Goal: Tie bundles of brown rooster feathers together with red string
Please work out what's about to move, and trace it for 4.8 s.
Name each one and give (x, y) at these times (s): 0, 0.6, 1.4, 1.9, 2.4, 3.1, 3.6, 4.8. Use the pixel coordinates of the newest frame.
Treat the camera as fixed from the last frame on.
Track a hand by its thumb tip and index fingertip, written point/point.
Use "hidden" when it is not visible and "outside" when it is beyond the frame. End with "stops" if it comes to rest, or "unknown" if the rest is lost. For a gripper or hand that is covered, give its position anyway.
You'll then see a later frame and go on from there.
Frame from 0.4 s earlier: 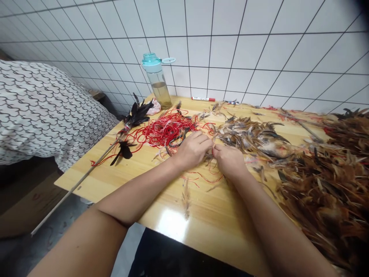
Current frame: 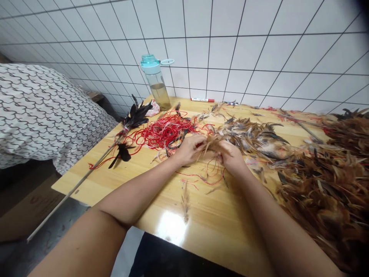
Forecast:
brown feather bundle with red string: (211, 144) (215, 152) (218, 137) (220, 138) (216, 139) (216, 139) (215, 142) (217, 143)
left hand: (210, 148)/(207, 150) (214, 154)/(214, 158) (213, 153)/(211, 157) (215, 154)/(214, 155) (215, 147)/(213, 148) (212, 151)/(215, 150) (213, 155)/(215, 154) (212, 155)/(212, 157)
right hand: (219, 148)/(218, 156) (220, 152)/(218, 155) (215, 147)/(220, 152) (215, 151)/(220, 152) (212, 153)/(214, 150) (211, 153)/(211, 155) (212, 158)/(210, 158) (210, 158)/(209, 160)

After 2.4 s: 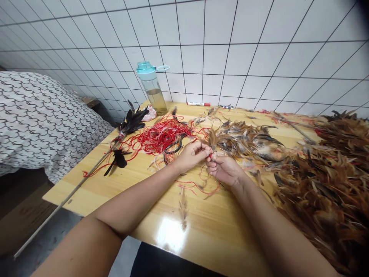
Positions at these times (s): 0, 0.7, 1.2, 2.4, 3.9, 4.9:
left hand: (211, 152)/(210, 152) (209, 155)/(212, 154) (209, 159)/(211, 158) (209, 159)/(209, 161) (208, 151)/(208, 150) (209, 151)/(210, 147)
right hand: (209, 157)/(211, 154) (208, 158)/(208, 159) (209, 163)/(207, 162) (207, 162)/(206, 164) (206, 154)/(207, 157) (207, 154)/(208, 156)

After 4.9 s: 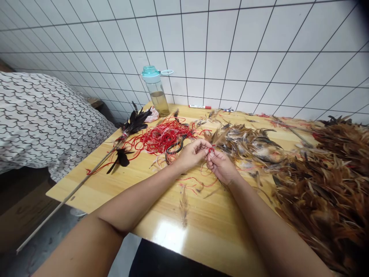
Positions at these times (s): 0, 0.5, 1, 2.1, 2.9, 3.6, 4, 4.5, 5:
brown feather bundle with red string: (216, 142) (215, 144) (213, 145) (214, 142) (213, 141) (208, 141) (210, 145) (210, 150) (211, 150)
left hand: (210, 151)/(210, 148) (208, 154)/(211, 150) (211, 156)/(210, 153) (208, 154)/(207, 153) (209, 152)/(212, 151) (205, 152)/(206, 149) (206, 159)/(209, 155) (206, 156)/(209, 155) (207, 154)/(210, 157)

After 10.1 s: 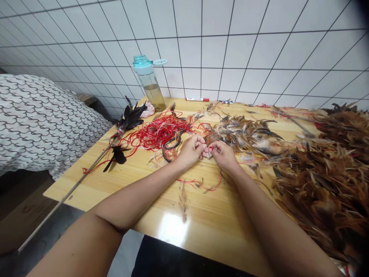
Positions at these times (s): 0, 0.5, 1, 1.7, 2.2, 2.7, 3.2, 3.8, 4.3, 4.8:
left hand: (208, 146)/(205, 144) (209, 152)/(209, 150) (208, 151)/(209, 150) (210, 155)/(209, 153) (205, 152)/(210, 151) (206, 149)/(209, 151) (205, 150)/(209, 152) (204, 150)/(207, 150) (203, 149)/(207, 150) (201, 146)/(202, 149)
right hand: (212, 150)/(208, 149) (210, 149)/(208, 150) (214, 145)/(212, 144) (212, 149)/(207, 148) (211, 152)/(207, 155) (209, 151)/(207, 150) (212, 150)/(209, 151) (211, 151)/(208, 152) (210, 153)/(208, 152) (215, 153)/(211, 157)

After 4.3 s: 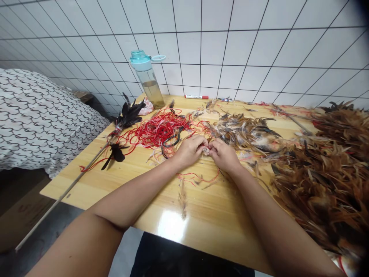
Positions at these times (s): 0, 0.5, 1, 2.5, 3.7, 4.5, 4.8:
brown feather bundle with red string: (208, 145) (209, 143) (207, 142) (204, 134) outside outside outside
left hand: (203, 146)/(206, 148) (201, 144)/(202, 147) (196, 142)/(197, 144) (212, 146)/(208, 142) (204, 145)/(205, 144) (204, 149)/(205, 148) (205, 150)/(206, 148)
right hand: (209, 151)/(207, 150) (214, 151)/(210, 155) (217, 152)/(213, 153) (211, 149)/(209, 153) outside outside outside

